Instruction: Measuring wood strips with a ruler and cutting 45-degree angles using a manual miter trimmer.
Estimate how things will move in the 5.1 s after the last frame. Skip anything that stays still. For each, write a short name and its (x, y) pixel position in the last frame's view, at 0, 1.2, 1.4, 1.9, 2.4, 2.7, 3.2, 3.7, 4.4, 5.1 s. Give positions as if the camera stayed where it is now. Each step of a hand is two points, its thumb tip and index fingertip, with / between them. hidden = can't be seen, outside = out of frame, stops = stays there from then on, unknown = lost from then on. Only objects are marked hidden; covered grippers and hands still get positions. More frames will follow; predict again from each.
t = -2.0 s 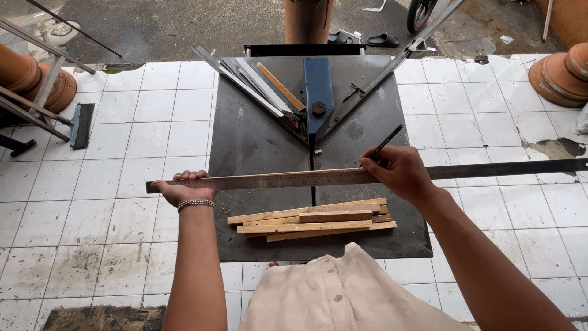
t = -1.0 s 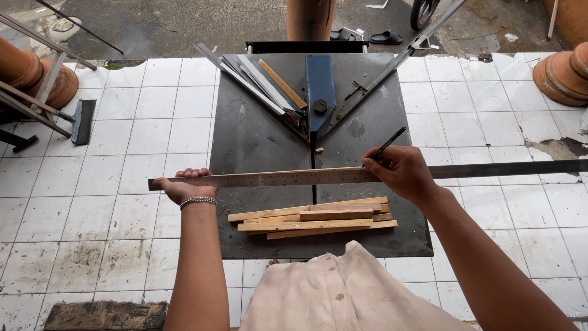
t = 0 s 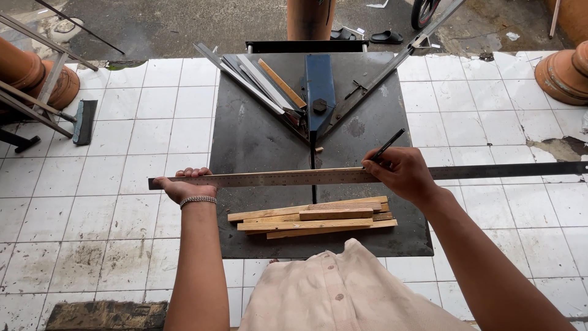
long steel ruler: (369, 176) (347, 226) (363, 235) (345, 244) stops
black pen: (385, 147) (396, 234) (401, 241) (360, 256) (385, 243) hidden hidden hidden hidden hidden
long pale wood strip: (268, 172) (194, 192) (173, 174) (298, 206) (301, 209) (303, 203) (301, 138) (392, 136) (373, 128) (363, 124)
small wood offcut: (320, 149) (320, 149) (320, 149) (320, 149) (320, 149) (320, 149) (320, 149) (320, 149) (318, 154) (314, 177)
left hand: (159, 182)/(180, 175) (118, 221)/(133, 214) (91, 214)/(109, 208) (216, 211)/(229, 213) (222, 207)/(236, 209) (224, 198)/(237, 200) (254, 96)/(254, 99) (363, 185)/(354, 167) (327, 176)/(326, 163) (322, 169)/(315, 149)
right hand: (367, 162)/(363, 159) (376, 236)/(382, 223) (380, 245)/(390, 232) (348, 251)/(358, 239) (381, 249)/(387, 232) (398, 238)/(404, 228) (346, 175)/(340, 166) (375, 150)/(375, 150) (321, 157)/(324, 148) (339, 138)/(347, 144)

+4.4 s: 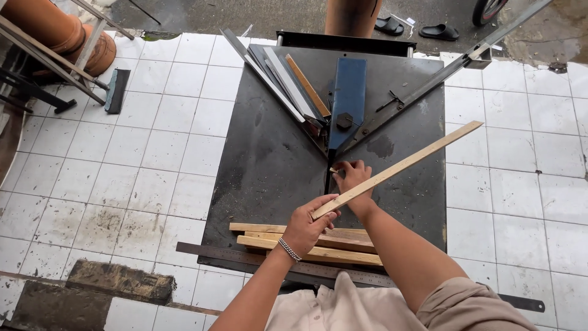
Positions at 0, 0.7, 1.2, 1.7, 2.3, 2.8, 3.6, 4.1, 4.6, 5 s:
long pale wood strip: (397, 168) (387, 152) (384, 123) (384, 117) stops
small wood offcut: (334, 170) (325, 196) (317, 217) stops
left hand: (334, 215)/(336, 197) (333, 196)/(328, 172) (298, 163)/(297, 145) stops
right hand: (335, 178)/(340, 168) (356, 166)/(366, 170) (365, 146)/(378, 138) (356, 143)/(371, 128) (355, 145)/(369, 130) (391, 122)/(400, 116) (360, 157)/(371, 136) (357, 157)/(366, 136) (353, 157)/(362, 136) (346, 155)/(363, 135)

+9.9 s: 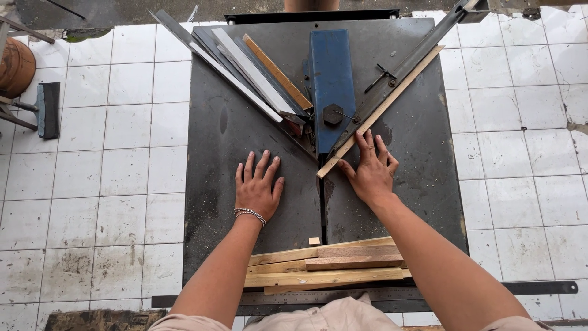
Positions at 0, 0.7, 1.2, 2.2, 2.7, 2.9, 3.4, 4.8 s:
small wood offcut: hidden hidden (318, 187) (318, 187) (274, 176) stops
left hand: (282, 178)/(279, 159) (281, 179)/(280, 160) (278, 179)/(280, 161) (301, 187)/(291, 181) (279, 179)/(268, 172) stops

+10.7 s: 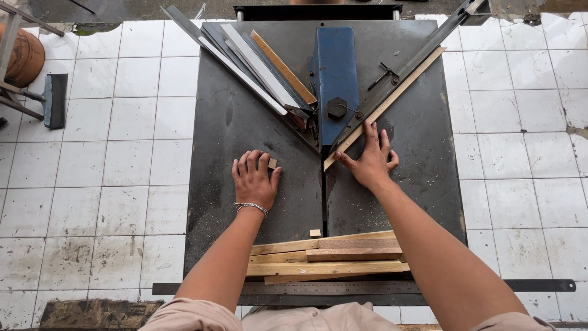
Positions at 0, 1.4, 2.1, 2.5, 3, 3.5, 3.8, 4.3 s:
long pale wood strip: (383, 108) (383, 102) (385, 104) (387, 107) (413, 87) (419, 76) (390, 104) (386, 106)
left hand: (279, 168)/(268, 160) (280, 162)/(268, 154) (280, 165)/(268, 157) (280, 168)/(267, 161) (418, 130)/(417, 115) (418, 102)/(410, 87) (410, 103)/(401, 101) (414, 104)/(406, 93)
right hand: (335, 153)/(367, 122) (335, 148)/(365, 117) (337, 150)/(366, 119) (338, 154)/(367, 121) (346, 153)/(369, 123) (365, 164)/(368, 149) (386, 144)/(381, 134) (478, 101)/(473, 98)

